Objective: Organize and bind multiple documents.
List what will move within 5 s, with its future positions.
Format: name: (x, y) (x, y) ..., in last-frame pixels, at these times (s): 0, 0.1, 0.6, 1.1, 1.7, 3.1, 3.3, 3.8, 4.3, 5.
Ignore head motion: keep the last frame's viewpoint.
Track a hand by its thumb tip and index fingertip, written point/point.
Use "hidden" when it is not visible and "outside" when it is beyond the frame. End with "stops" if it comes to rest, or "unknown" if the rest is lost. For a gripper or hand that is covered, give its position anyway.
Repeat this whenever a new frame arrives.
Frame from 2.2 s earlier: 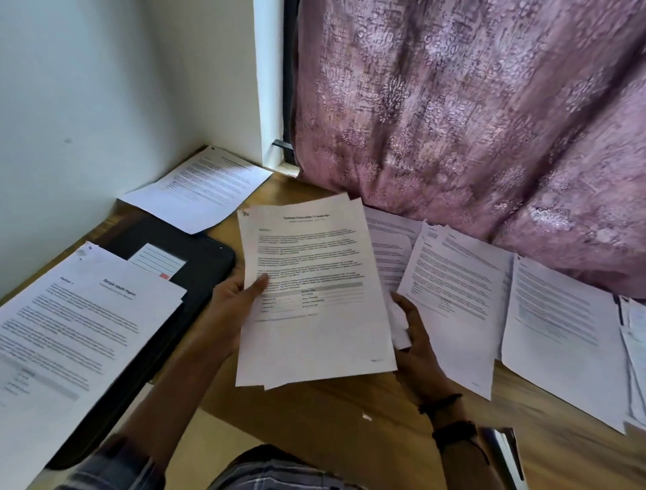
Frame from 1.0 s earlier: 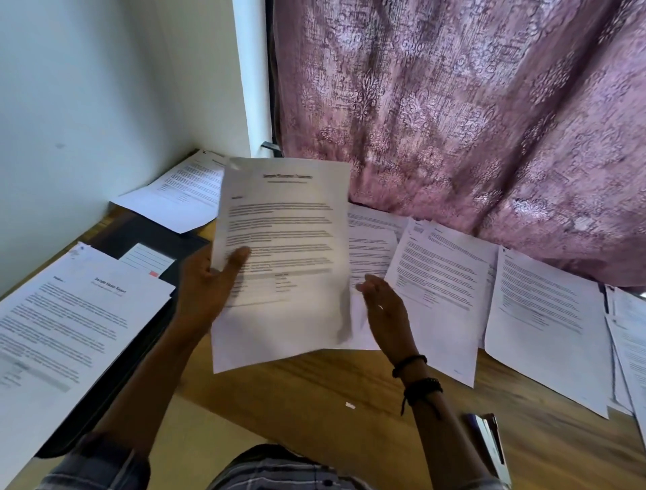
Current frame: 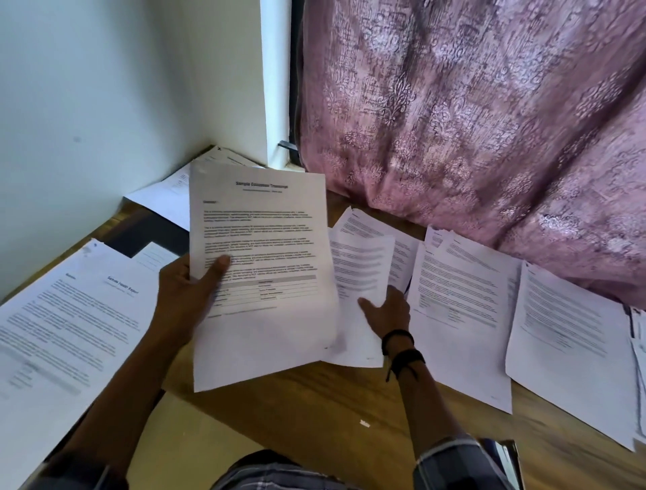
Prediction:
stack of transcript papers: (262, 273) (274, 272) (351, 297) (410, 290) (366, 312) (347, 316) (345, 319) (339, 315) (364, 319) (421, 335)
printed sheet: (355, 298) (361, 288) (490, 331) hidden hidden hidden hidden hidden hidden hidden
printed sheet: (461, 315) (461, 315) (461, 315) (461, 315) (461, 315) (483, 359) (476, 360) (473, 379) (561, 371) (597, 422)
left hand: (224, 257)/(223, 255) (237, 257)/(237, 255) (311, 269)/(314, 269) (363, 282)/(357, 266) (335, 294)/(335, 282) (313, 297)/(311, 292) (313, 299)/(312, 295) (308, 297)/(307, 294) (333, 300)/(334, 294) (385, 308)/(385, 300)
right hand: (359, 299)/(377, 291) (369, 296)/(377, 284) (443, 315)/(433, 295) (432, 345)/(450, 326) (479, 353)/(515, 362) (478, 372)/(489, 375) (473, 366)/(485, 372) (464, 389)/(471, 328) (526, 401)/(541, 354) (492, 400)/(508, 344)

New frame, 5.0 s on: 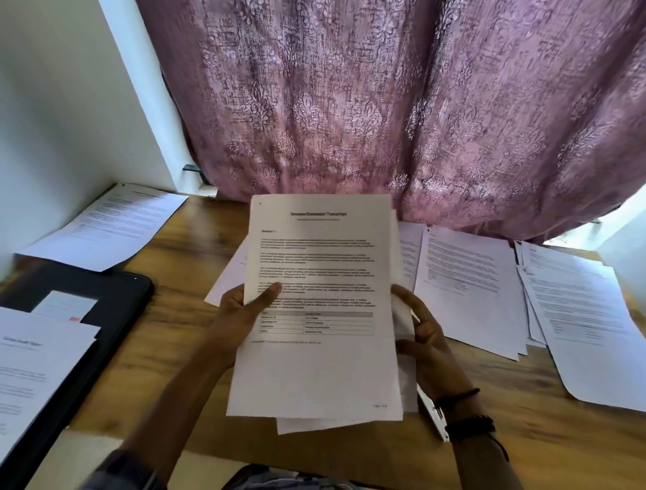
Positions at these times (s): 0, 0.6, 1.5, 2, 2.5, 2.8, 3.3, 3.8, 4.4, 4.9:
stack of transcript papers: (318, 303) (353, 258) (369, 288) (382, 318) (388, 316) (408, 322) (430, 304) (390, 278) (394, 276) (434, 299)
printed sheet: (468, 288) (468, 288) (468, 288) (468, 288) (484, 288) (498, 289) (512, 294) hidden hidden hidden
left hand: (279, 288)/(283, 282) (309, 262)/(306, 239) (344, 284)/(342, 266) (355, 312)/(352, 296) (362, 309)/(357, 294) (380, 312)/(368, 298) (399, 307)/(396, 283) (377, 293)/(367, 273) (374, 288)/(366, 268) (416, 303)/(406, 283)
right hand: (387, 341)/(392, 291) (379, 289)/(387, 269) (466, 304)/(474, 305) (483, 336)/(537, 329) (516, 334)/(515, 309) (556, 362)/(524, 328) (515, 334)/(490, 314) (420, 307)/(425, 285) (587, 351)/(626, 351) (602, 368)/outside

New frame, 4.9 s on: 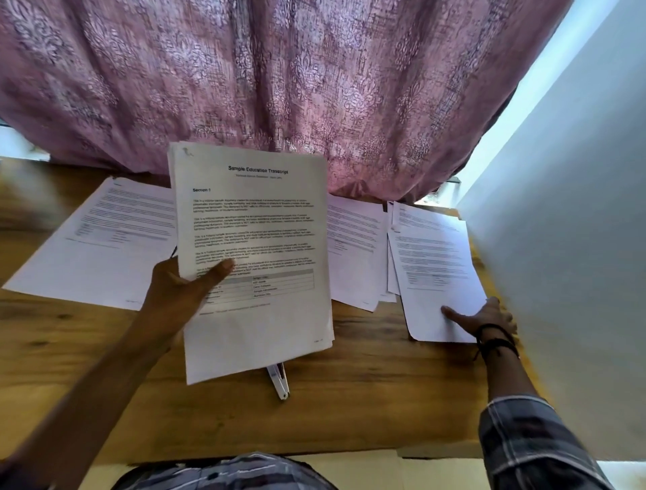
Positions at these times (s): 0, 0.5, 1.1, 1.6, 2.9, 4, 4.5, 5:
stack of transcript papers: (254, 261) (256, 274) (217, 281) (162, 266) (165, 240) (150, 270) (144, 273) (150, 274)
printed sheet: (439, 281) (440, 280) (348, 250) (266, 245) hidden hidden hidden hidden
printed sheet: (355, 251) (355, 251) (355, 251) (355, 251) (355, 251) (355, 251) (355, 251) (324, 237)
left hand: (230, 266)/(225, 246) (232, 273)/(225, 264) (174, 286)/(182, 270) (103, 266)/(124, 245) (128, 246)/(121, 230) (121, 270)/(111, 258) (116, 273)/(104, 259) (132, 274)/(121, 261)
right hand: (442, 311)/(489, 308) (455, 304)/(479, 307) (373, 301)/(390, 289) (273, 285)/(270, 276) (245, 268)/(251, 257) (359, 294)/(380, 306) (399, 302)/(405, 305) (362, 298)/(369, 296)

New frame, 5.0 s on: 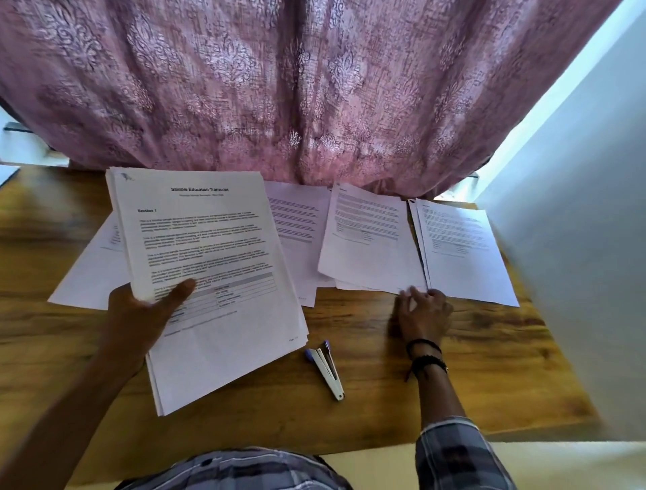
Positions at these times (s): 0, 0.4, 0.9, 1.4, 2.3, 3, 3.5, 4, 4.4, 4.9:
stack of transcript papers: (205, 283) (205, 283) (209, 285) (202, 285) (197, 266) (177, 250) (183, 243) (181, 255) (187, 256) (171, 257)
printed sheet: (370, 239) (366, 248) (361, 252) (438, 232) (283, 222) (250, 257) hidden hidden hidden hidden
left hand: (191, 285)/(175, 271) (191, 284)/(173, 270) (194, 286)/(177, 274) (182, 285)/(167, 271) (151, 271)/(152, 257) (122, 270)/(130, 244) (120, 265)/(111, 239) (133, 275)/(124, 254) (121, 270)/(114, 245) (129, 283)/(123, 264)
right hand: (398, 296)/(404, 293) (401, 294)/(412, 295) (408, 300)/(411, 296) (487, 284)/(490, 277) (351, 284)/(358, 276) (284, 269)/(280, 271) (238, 292)/(239, 269) (239, 314)/(243, 291) (228, 306)/(243, 275) (218, 305)/(221, 282)

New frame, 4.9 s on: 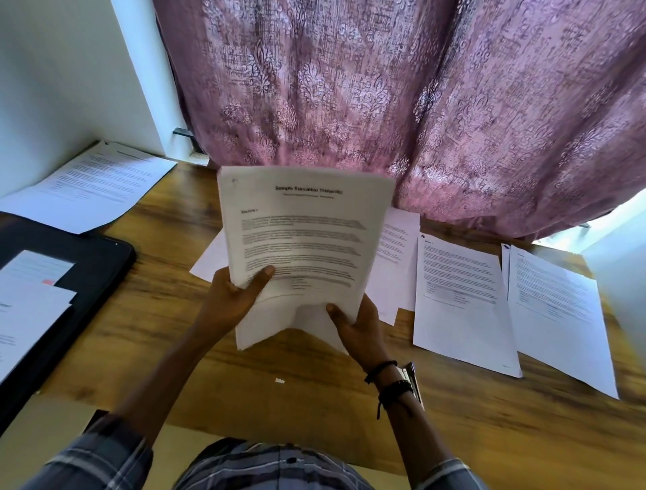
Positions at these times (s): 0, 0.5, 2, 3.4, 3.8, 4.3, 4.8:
stack of transcript papers: (301, 255) (219, 263) (296, 274) (326, 247) (310, 255) (338, 259) (328, 285)
printed sheet: (389, 263) (389, 263) (379, 249) hidden hidden hidden hidden
left hand: (269, 270)/(266, 254) (201, 265)/(197, 255) (260, 264)/(262, 255) (282, 250)/(275, 229) (279, 255)/(280, 249) (234, 241)/(256, 231) (269, 289)/(267, 280)
right hand: (328, 305)/(333, 285) (406, 304)/(418, 299) (388, 317)/(386, 291) (349, 288)/(361, 266) (362, 296)/(366, 285) (386, 307)/(396, 283) (386, 309)/(393, 292)

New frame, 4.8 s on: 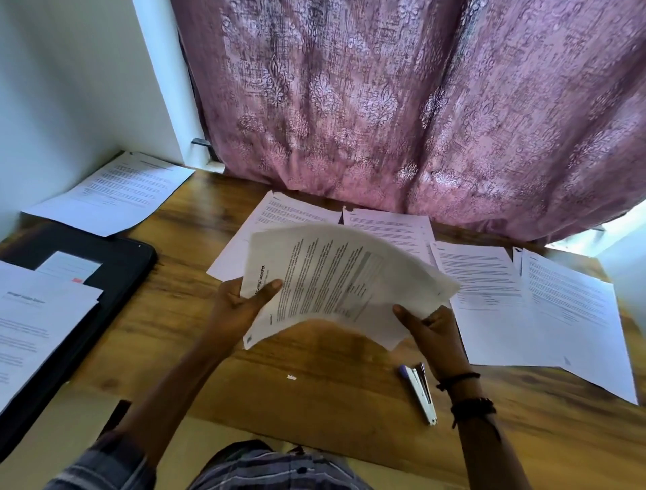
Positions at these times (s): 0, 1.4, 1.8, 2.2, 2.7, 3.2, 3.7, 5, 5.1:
stack of transcript papers: (338, 283) (342, 310) (341, 308) (341, 311) (341, 314) (337, 314) (336, 315) (327, 311) (327, 310)
small metal stapler: (420, 392) (420, 392) (420, 392) (417, 384) (414, 375) (332, 407) (327, 401) (349, 399) (372, 385)
left hand: (282, 286)/(280, 279) (293, 340)/(254, 309) (300, 364)/(297, 350) (303, 366)/(298, 349) (307, 367)/(302, 352) (311, 368)/(304, 351) (310, 369)/(303, 350) (298, 344)/(299, 339) (296, 336)/(293, 329)
right hand: (395, 307)/(402, 290) (359, 337)/(366, 327) (356, 337)/(363, 331) (382, 349)/(395, 353) (398, 378)/(405, 375) (328, 363)/(312, 387) (322, 361)/(308, 382) (329, 378)/(335, 398) (358, 370)/(369, 394)

